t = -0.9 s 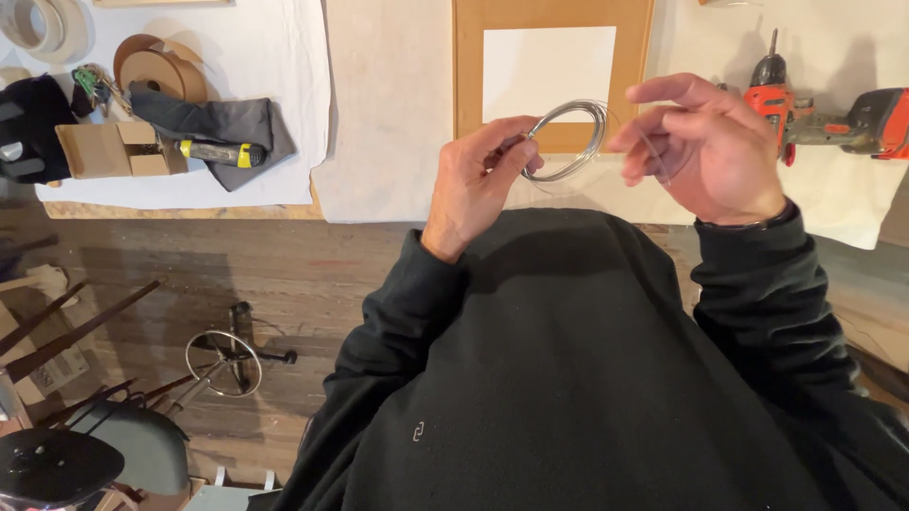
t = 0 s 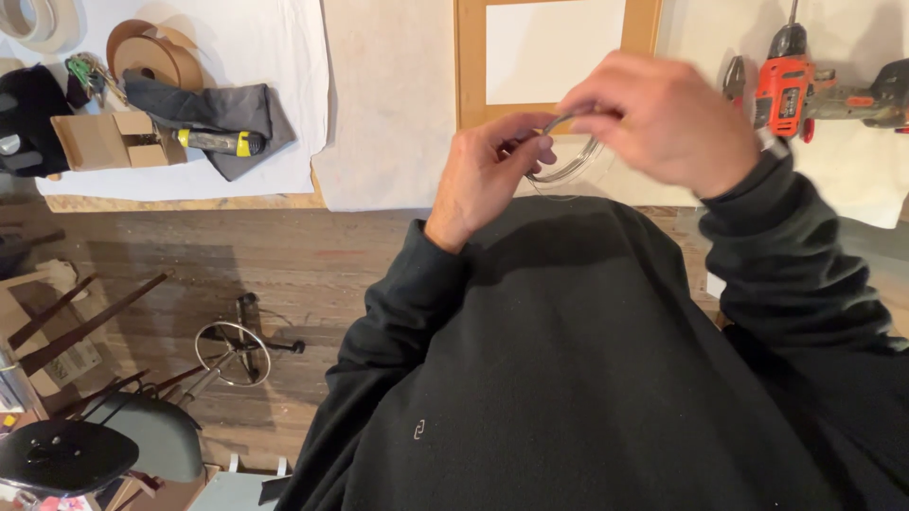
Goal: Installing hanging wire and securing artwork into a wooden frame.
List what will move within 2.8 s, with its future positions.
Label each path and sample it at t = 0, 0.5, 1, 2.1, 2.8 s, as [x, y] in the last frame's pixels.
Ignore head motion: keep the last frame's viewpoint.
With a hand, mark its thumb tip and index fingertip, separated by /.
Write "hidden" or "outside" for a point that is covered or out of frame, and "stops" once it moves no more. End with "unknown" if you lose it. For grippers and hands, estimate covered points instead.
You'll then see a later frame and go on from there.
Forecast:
coil of silver hanging wire: [564, 145] [563, 147] [545, 114] [571, 165] [578, 121]
left hand: [544, 146]/[553, 124] [538, 134]/[546, 116] [513, 109]/[517, 92] [556, 131]/[569, 127] [540, 124]/[554, 96]
right hand: [584, 113]/[581, 114] [559, 98]/[563, 82] [553, 169]/[561, 171] [695, 118]/[705, 107] [620, 136]/[615, 107]

